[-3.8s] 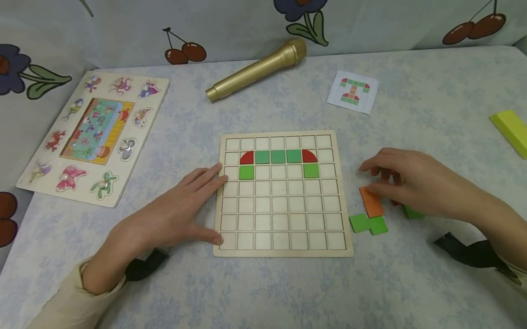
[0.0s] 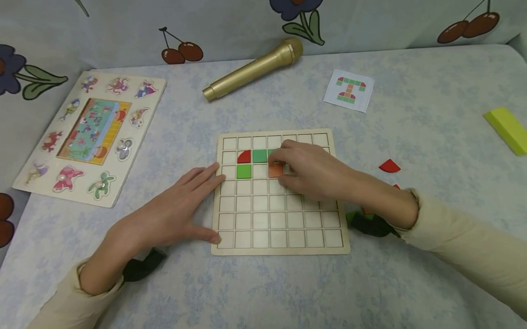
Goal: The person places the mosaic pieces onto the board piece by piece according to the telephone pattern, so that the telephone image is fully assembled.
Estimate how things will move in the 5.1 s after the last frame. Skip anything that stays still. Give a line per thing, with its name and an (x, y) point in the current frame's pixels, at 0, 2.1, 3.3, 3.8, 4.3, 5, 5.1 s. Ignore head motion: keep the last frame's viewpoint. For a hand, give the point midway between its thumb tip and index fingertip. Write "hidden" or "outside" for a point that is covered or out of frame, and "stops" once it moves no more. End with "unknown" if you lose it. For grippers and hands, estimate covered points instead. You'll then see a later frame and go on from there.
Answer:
orange square tile: hidden (362, 180) (324, 176) (281, 183) (277, 185) stops
right hand: (278, 174) (368, 184) (328, 181) (285, 186) stops

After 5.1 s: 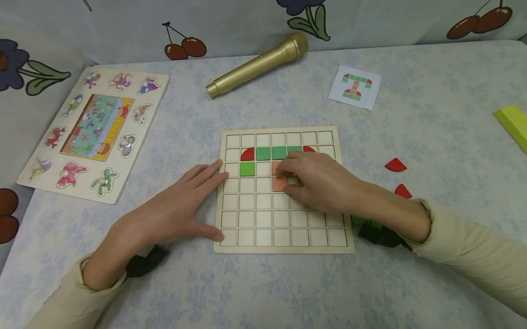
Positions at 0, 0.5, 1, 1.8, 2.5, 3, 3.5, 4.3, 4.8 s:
orange square tile: hidden hidden hidden (370, 196) (358, 196) (325, 198) (283, 200) stops
right hand: (287, 186) (312, 187) (353, 194) (371, 204) (361, 204) (328, 207) (287, 205) (285, 203) (292, 202)

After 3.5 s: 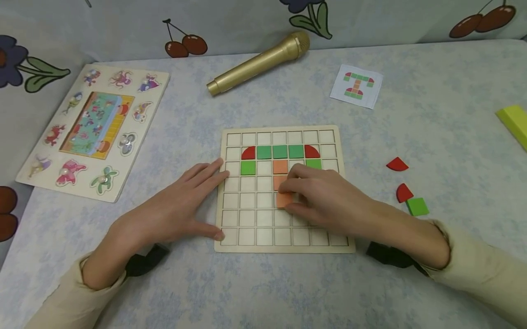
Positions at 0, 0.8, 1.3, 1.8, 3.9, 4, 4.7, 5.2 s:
red quarter-circle tile: (397, 164) (397, 164) (397, 164) (397, 164) (397, 164) (397, 164) (392, 173) (386, 180)
right hand: (288, 204) (286, 202) (293, 202) (342, 206) (368, 218) (373, 208) (389, 179) (387, 183)

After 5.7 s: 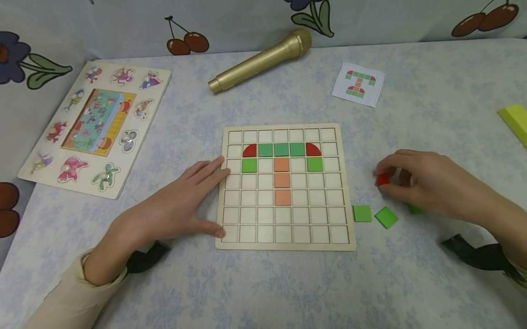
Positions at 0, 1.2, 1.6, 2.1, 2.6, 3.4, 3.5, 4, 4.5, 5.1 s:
red quarter-circle tile: (383, 180) (334, 182) (298, 186) (266, 192) (267, 195) stops
right hand: (385, 185) (337, 188) (302, 192) (268, 192) (268, 196) (274, 193) (272, 193) (271, 201) (272, 204) (312, 198)

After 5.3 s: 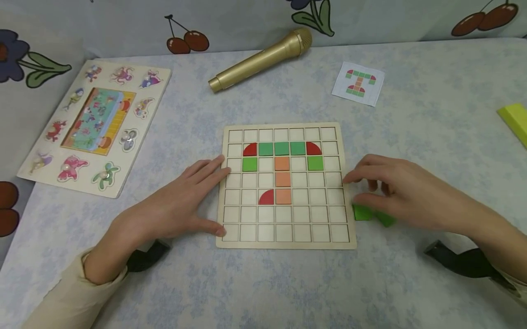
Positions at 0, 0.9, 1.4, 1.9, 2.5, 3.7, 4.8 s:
red quarter-circle tile: (404, 189) (400, 189) (391, 194) (387, 189) (381, 189) (299, 196) (299, 197)
right hand: (352, 194) (399, 191) (394, 200) (390, 197) (385, 197) (300, 199) (303, 202)

